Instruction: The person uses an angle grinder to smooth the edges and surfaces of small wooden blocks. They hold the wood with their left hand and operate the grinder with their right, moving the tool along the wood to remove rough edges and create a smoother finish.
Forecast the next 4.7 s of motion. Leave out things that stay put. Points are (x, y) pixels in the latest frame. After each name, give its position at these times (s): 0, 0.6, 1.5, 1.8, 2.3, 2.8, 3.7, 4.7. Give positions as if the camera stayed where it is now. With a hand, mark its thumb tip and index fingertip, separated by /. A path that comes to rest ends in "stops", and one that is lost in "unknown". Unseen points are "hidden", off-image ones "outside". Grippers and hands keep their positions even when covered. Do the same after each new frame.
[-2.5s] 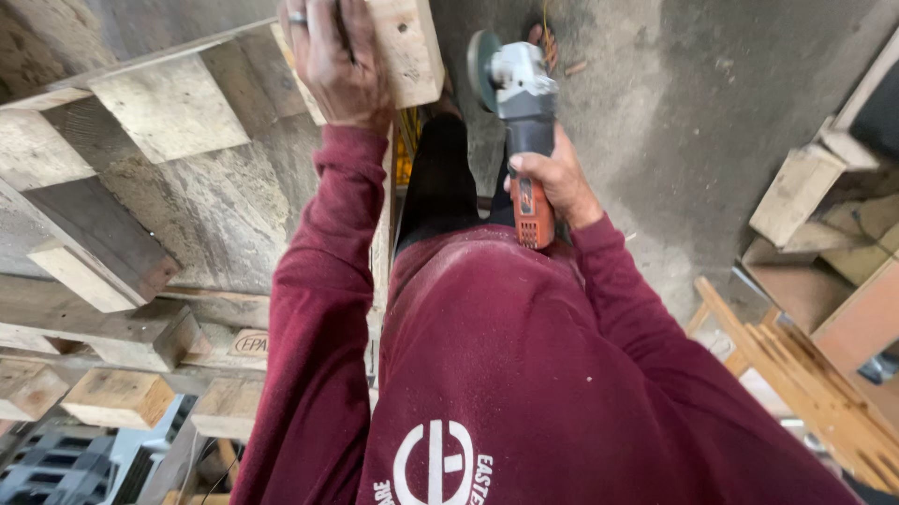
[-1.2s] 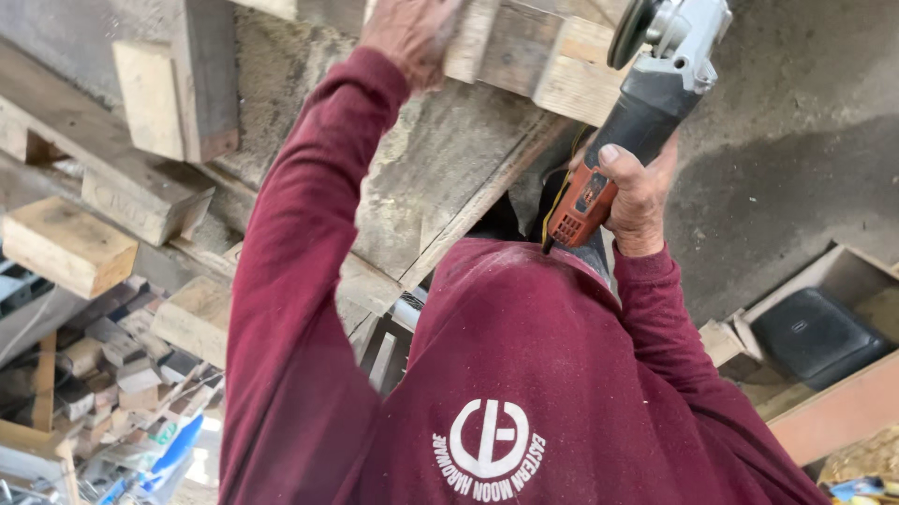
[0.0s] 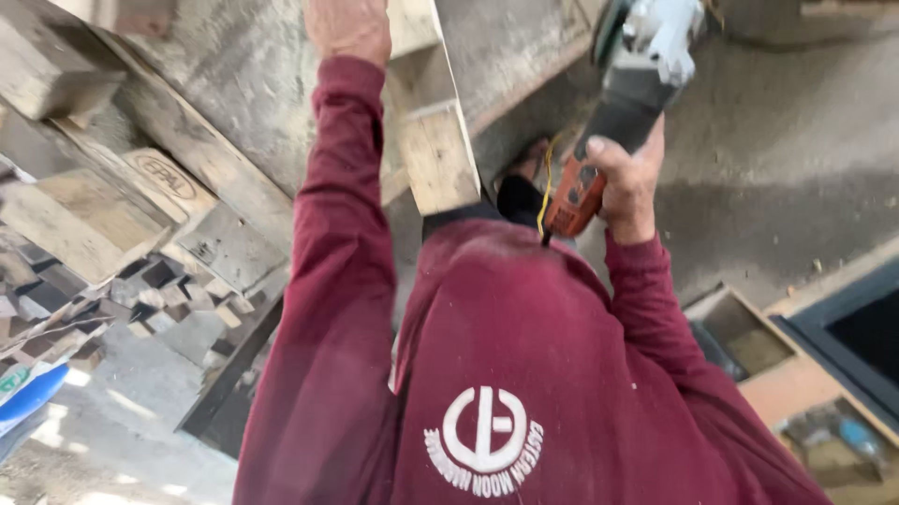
angle grinder with orange and black body: (628, 109) (659, 138) (619, 182) (612, 171) (611, 169) (552, 167) (548, 148) (570, 141)
pale wooden pallet runner with three blocks: (393, 21) outside outside outside outside outside outside outside
left hand: outside (449, 144)/(505, 119) (481, 58)/outside (497, 258)/(565, 219) (535, 243)/(571, 222) outside outside outside/(504, 0)
right hand: (596, 146)/(620, 96) (625, 159)/(657, 117) (603, 196)/(611, 169) (601, 175)/(610, 153) (602, 166)/(614, 155) (544, 189)/(547, 150) (541, 161)/(538, 142) (560, 163)/(563, 125)

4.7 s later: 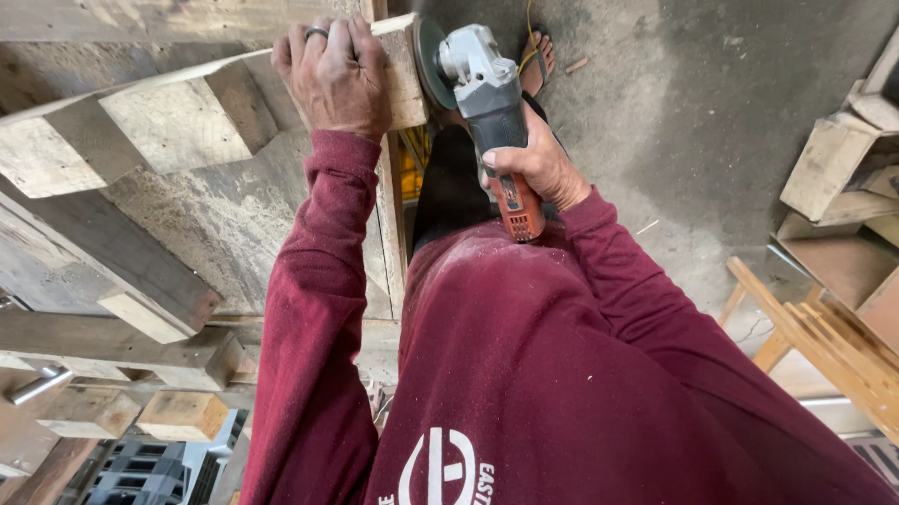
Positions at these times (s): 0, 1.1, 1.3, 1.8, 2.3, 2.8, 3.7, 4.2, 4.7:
angle grinder with orange and black body: (497, 126) (501, 132) (500, 142) (501, 128) (505, 111) (503, 142) (505, 165) (505, 157) (505, 134)
pale wooden pallet runner with three blocks: (183, 119) (185, 108) (181, 107) (185, 94) (174, 92) (182, 109) (202, 130) stops
left hand: (359, 28)/(361, 51) (368, 26)/(367, 46) (366, 23)/(367, 44) (368, 15)/(369, 34) (368, 10)/(369, 33) (367, 15)/(366, 39) (363, 5)/(359, 36) (357, 15)/(360, 44) (361, 14)/(362, 36)
right hand: (494, 159)/(486, 111) (495, 171)/(488, 113) (490, 169)/(490, 118) (495, 160)/(489, 107) (497, 133)/(494, 93) (494, 169)/(492, 115) (497, 196)/(489, 139) (497, 184)/(491, 137) (499, 158)/(495, 117)

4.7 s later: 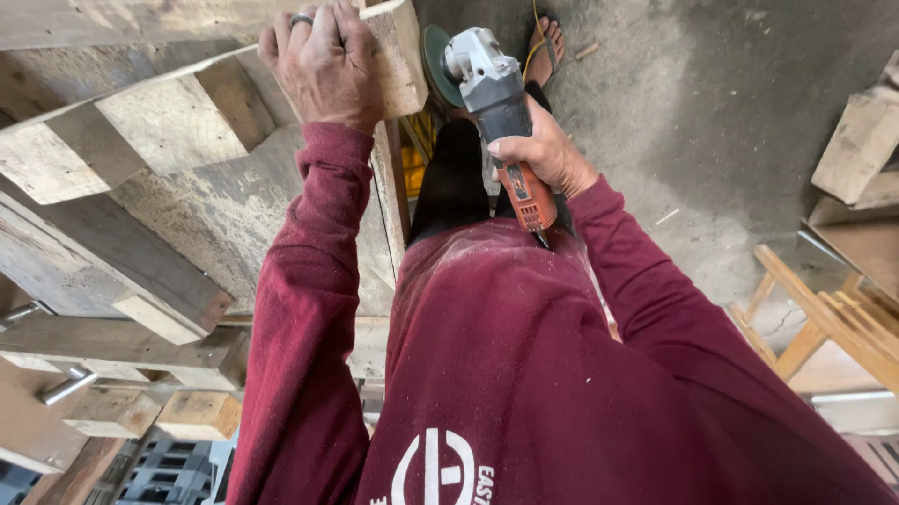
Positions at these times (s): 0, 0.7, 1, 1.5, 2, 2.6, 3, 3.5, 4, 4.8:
angle grinder with orange and black body: (501, 123) (499, 122) (502, 136) (497, 91) (497, 87) (499, 99) (499, 83) (503, 90) (507, 132) (509, 125)
pale wooden pallet runner with three blocks: (180, 115) (172, 105) (174, 105) (171, 84) (174, 92) (180, 100) (177, 92) stops
left hand: (348, 6)/(351, 30) (350, 9)/(351, 33) (350, 10)/(352, 31) outside/(354, 18) (353, 2)/(354, 33) outside/(353, 28) outside/(353, 28) outside/(353, 12) outside/(354, 16) outside/(350, 7)
right hand: (497, 148)/(491, 107) (495, 147)/(490, 116) (500, 156)/(488, 121) (493, 113)/(484, 85) (493, 109)/(483, 78) (496, 124)/(489, 88) (496, 114)/(485, 69) (488, 110)/(488, 63) (501, 158)/(492, 111) (502, 152)/(494, 95)

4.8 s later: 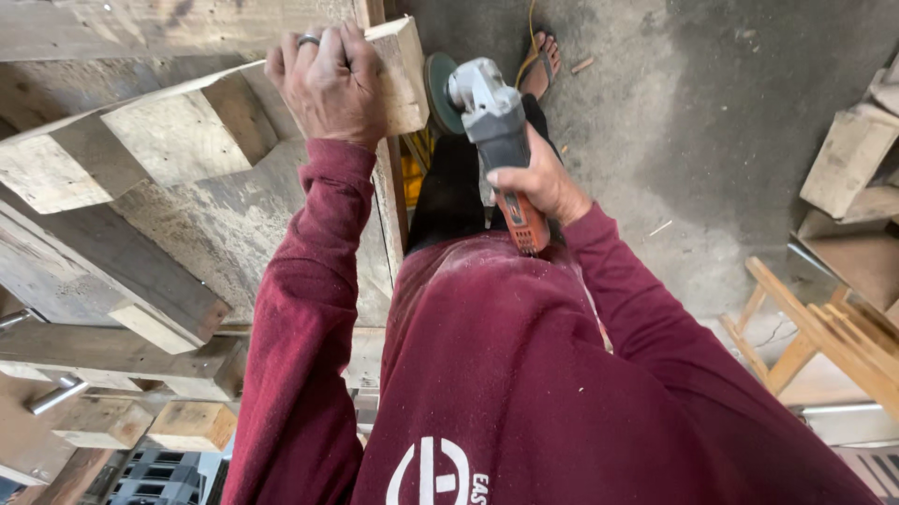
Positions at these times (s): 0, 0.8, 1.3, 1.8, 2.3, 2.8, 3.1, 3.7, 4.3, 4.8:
angle grinder with orange and black body: (501, 149) (494, 125) (492, 120) (489, 109) (489, 133) (490, 166) (529, 132) outside outside outside
pale wooden pallet runner with three blocks: (185, 129) (181, 126) (176, 122) (182, 124) (173, 133) (175, 140) (163, 161) (229, 132) (240, 90) (324, 63)
left hand: (347, 19)/(348, 40) (347, 25)/(351, 49) (352, 37)/(353, 62) (353, 47)/(354, 68) (340, 43)/(345, 56) (336, 42)/(341, 58) (335, 38)/(327, 31) (586, 163)/(557, 82) (365, 31)/(290, 96) outside/(339, 74)
right hand: (495, 175)/(487, 120) (491, 149)/(485, 113) (482, 144)/(478, 113) (486, 137)/(479, 100) (478, 154)/(478, 122) (483, 187)/(477, 139) (519, 158)/(520, 121) outside outside outside

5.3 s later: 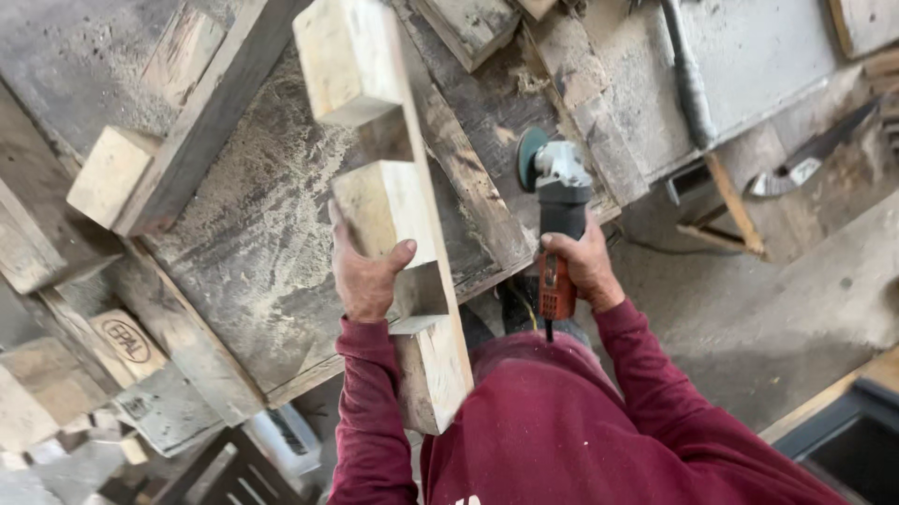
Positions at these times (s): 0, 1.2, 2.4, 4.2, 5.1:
angle grinder with orange and black body: (559, 217) (780, 100) (752, 75) (568, 265) (593, 276)
pale wooden pallet runner with three blocks: (391, 217) outside outside hidden hidden
weathered stamped pallet runner with three blocks: (204, 70) (204, 70) (204, 70) hidden (371, 202)
left hand: (415, 241)/(327, 203) outside outside unknown
right hand: (548, 236)/(556, 210) (759, 112)/(773, 91) (739, 93)/(741, 70) (563, 294)/(560, 245) (579, 306)/(588, 266)

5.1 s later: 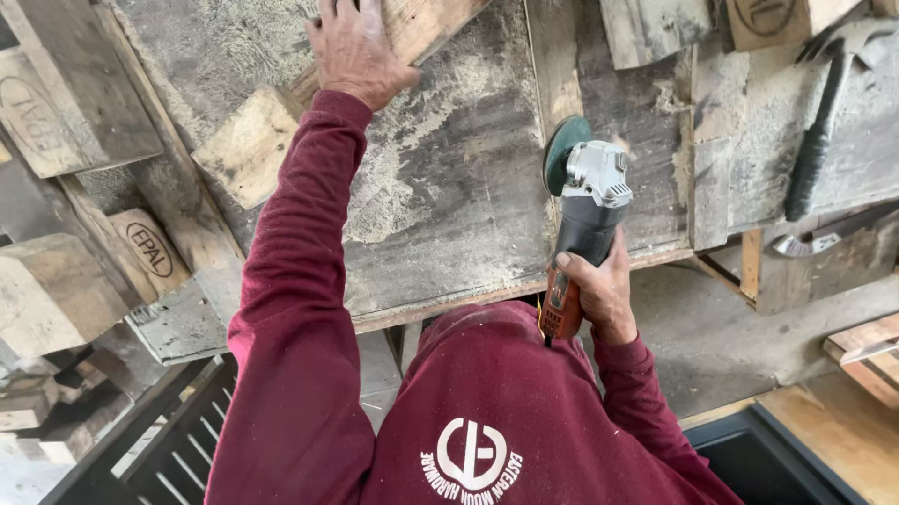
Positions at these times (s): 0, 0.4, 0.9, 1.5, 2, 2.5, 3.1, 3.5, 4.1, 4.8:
angle grinder with orange and black body: (584, 229) (595, 227) (597, 221) (602, 207) (599, 216) (593, 223) (589, 207) (583, 213) (612, 208) (653, 213)
weathered stamped pallet runner with three blocks: (368, 59) (375, 77) (370, 85) (336, 144) (317, 176) (291, 181) (384, 204) (400, 198) (407, 190) hidden
left hand: (414, 70)/outside (396, 89)/(313, 5) (347, 91)/(311, 91) (337, 155)/(344, 143) (313, 181)/(285, 222) (334, 122)/(240, 131) (451, 190)/(385, 157) (451, 187)/(410, 140) (466, 222)/(386, 152) unknown
right hand: (560, 254)/(581, 218) (577, 249)/(593, 207) (579, 246)/(593, 199) (594, 241)/(595, 189) (590, 252)/(594, 201) (583, 251)/(588, 208) (576, 238)/(588, 197) (574, 240)/(584, 210) (598, 237)/(610, 203) (636, 233)/(651, 192)

